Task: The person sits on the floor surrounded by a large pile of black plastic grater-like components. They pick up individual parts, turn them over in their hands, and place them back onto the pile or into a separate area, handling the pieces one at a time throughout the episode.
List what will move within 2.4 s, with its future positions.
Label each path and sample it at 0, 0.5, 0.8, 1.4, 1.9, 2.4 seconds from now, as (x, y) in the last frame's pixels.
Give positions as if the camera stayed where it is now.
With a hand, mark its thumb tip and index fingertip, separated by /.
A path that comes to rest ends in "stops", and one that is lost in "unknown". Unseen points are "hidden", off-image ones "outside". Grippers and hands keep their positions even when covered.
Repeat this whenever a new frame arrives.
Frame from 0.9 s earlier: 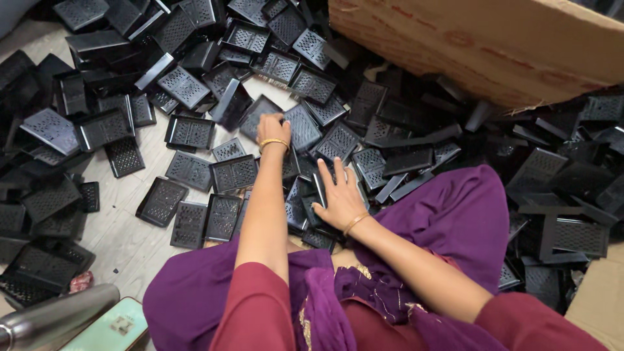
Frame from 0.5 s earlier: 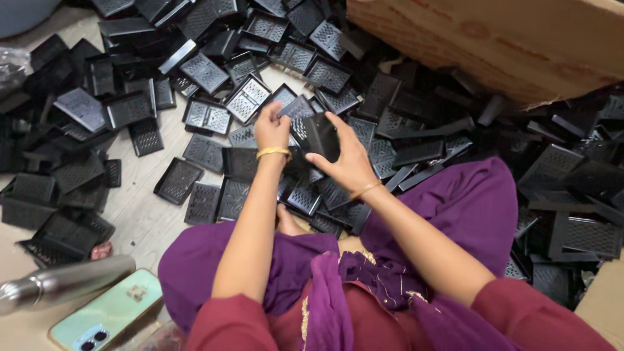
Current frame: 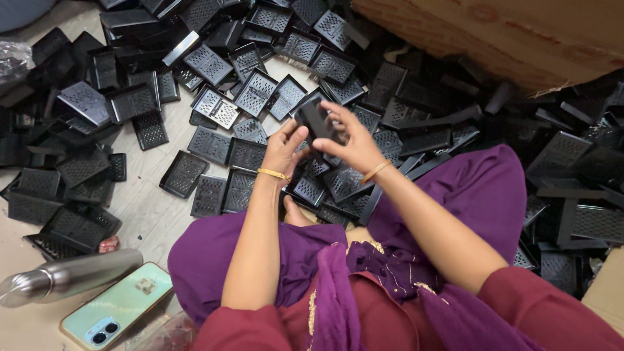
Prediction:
black plastic grater piece: (316, 125) (317, 133) (319, 135) (320, 136) (324, 136) (323, 132)
left hand: (306, 129)/(309, 116) (309, 131)/(313, 123) (313, 133)/(315, 123) (311, 133)/(314, 124) (316, 137)/(317, 124) (316, 138)/(313, 123)
right hand: (317, 148)/(323, 107) (323, 154)/(321, 120) (327, 154)/(323, 120) (327, 149)/(320, 117) (333, 151)/(324, 118) (332, 149)/(325, 116)

